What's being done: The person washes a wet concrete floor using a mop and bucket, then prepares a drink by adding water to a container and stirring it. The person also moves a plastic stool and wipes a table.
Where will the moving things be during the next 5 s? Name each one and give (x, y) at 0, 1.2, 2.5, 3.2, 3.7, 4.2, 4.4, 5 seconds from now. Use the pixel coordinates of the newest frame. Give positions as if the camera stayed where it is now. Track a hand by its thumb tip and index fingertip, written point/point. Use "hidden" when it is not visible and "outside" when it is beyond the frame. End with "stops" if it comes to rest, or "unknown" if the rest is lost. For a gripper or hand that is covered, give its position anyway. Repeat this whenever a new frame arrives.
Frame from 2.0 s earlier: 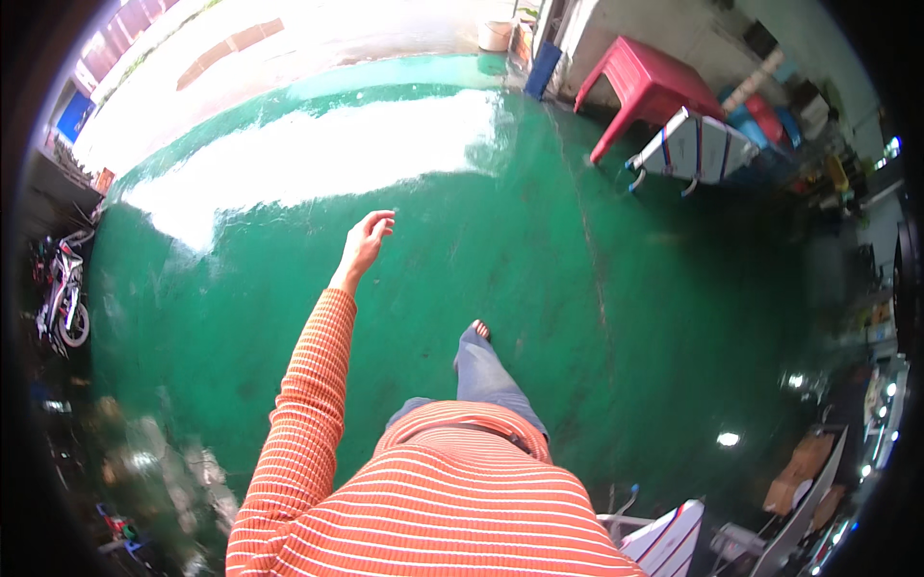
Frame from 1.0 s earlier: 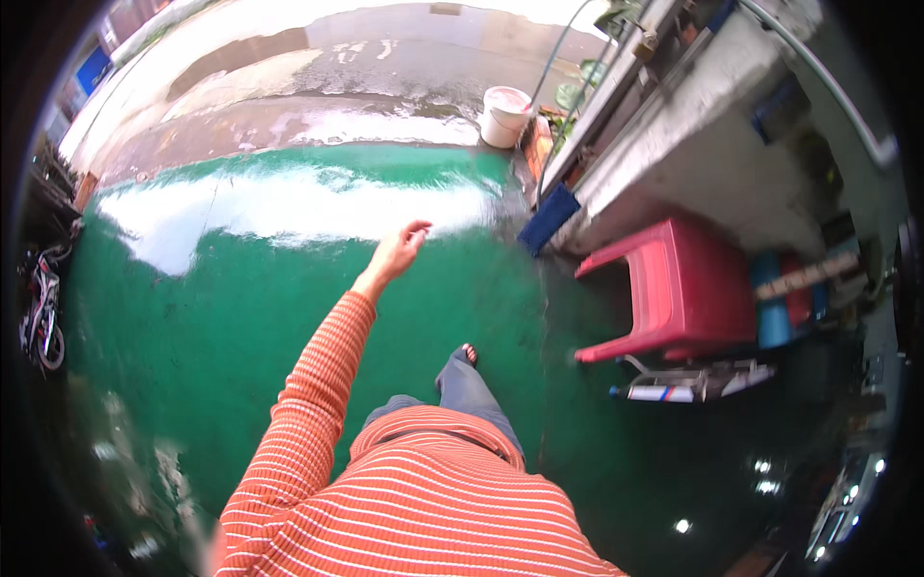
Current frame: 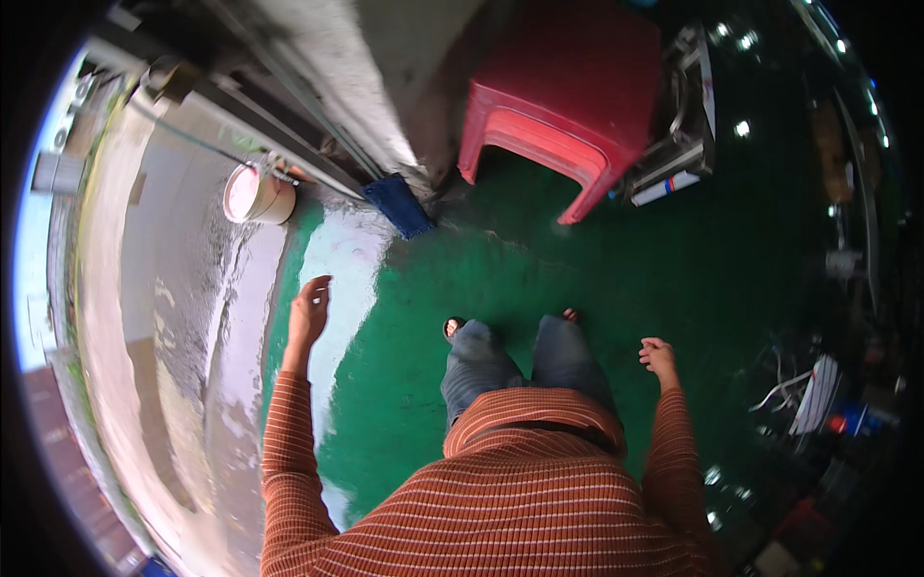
left hand: (326, 295)/(329, 284) (707, 87)/(706, 84) (597, 35)/(583, 31) (597, 33)/(583, 29) (598, 25)/(585, 11) (796, 144)/(789, 130) (820, 200)/(814, 186) (709, 361)/(697, 362)
right hand: (643, 343)/(639, 343) (742, 100)/(737, 97) (521, 15)/(521, 16) (521, 14)/(517, 26) (614, 34)/(617, 37) (749, 62)/(751, 64) (762, 115)/(764, 116) (680, 196)/(677, 195)

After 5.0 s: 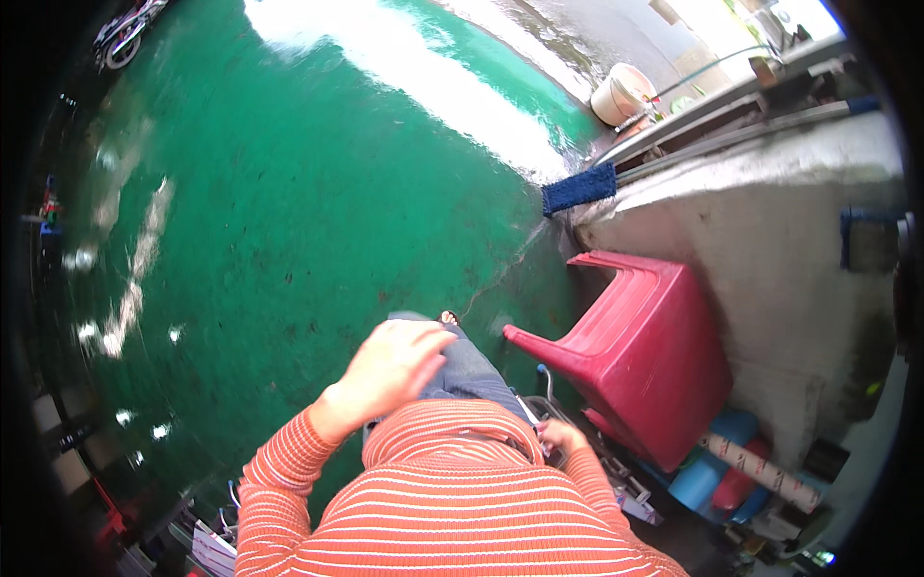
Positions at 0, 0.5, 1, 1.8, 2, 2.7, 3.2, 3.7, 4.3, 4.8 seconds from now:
dark gray rag: hidden hidden hidden (809, 93) (811, 109) (806, 76) (800, 74) (813, 76) (821, 57) (770, 9)
stained white cloth: hidden hidden hidden (825, 78) (825, 78) (798, 67) (810, 68) (816, 76) (825, 83) (783, 23)
left hand: (439, 363)/(451, 341) (467, 89)/(479, 77) (655, 60)/(668, 64) (785, 83)/(786, 86) (784, 103)/(787, 99) (801, 62)/(800, 64) (802, 61)/(805, 70) (817, 58)/(818, 63) unknown
right hand: (531, 438)/(529, 437) (528, 314)/(520, 320) (579, 244)/(574, 245) (522, 224)/(518, 228) (522, 194)/(519, 199) (556, 146)/(552, 155) (767, 34)/(777, 37) (816, 82)/(816, 90) (834, 102)/(837, 111) unknown

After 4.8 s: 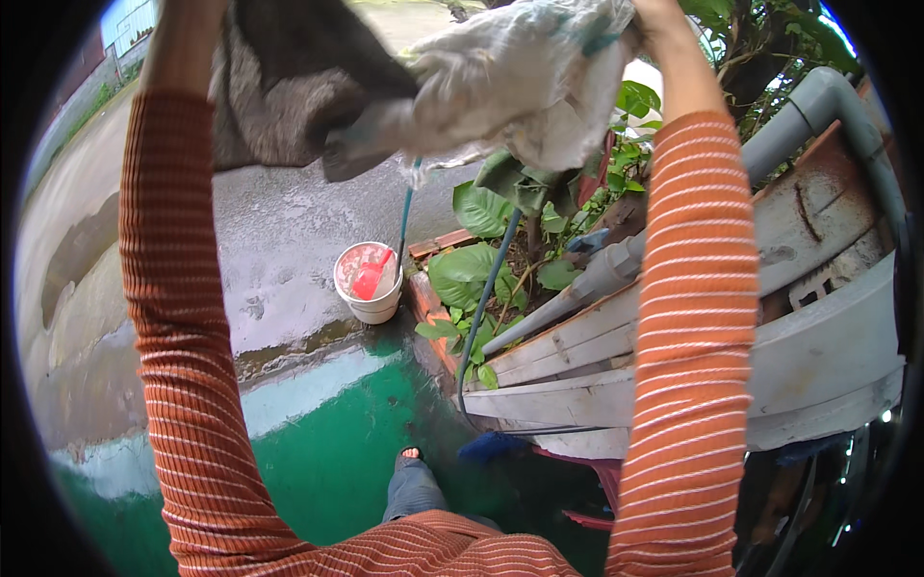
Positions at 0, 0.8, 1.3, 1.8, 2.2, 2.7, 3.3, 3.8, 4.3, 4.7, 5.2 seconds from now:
dark gray rag: (454, 78) (197, 326) (305, 352) outside outside outside hidden hidden hidden hidden hidden
stained white cloth: (513, 84) (596, 212) (580, 202) (613, 215) hidden hidden hidden hidden hidden hidden hidden
right hand: outside (622, 105)/(634, 98) (562, 153)/(573, 147) (431, 491)/(438, 474) outside outside unknown

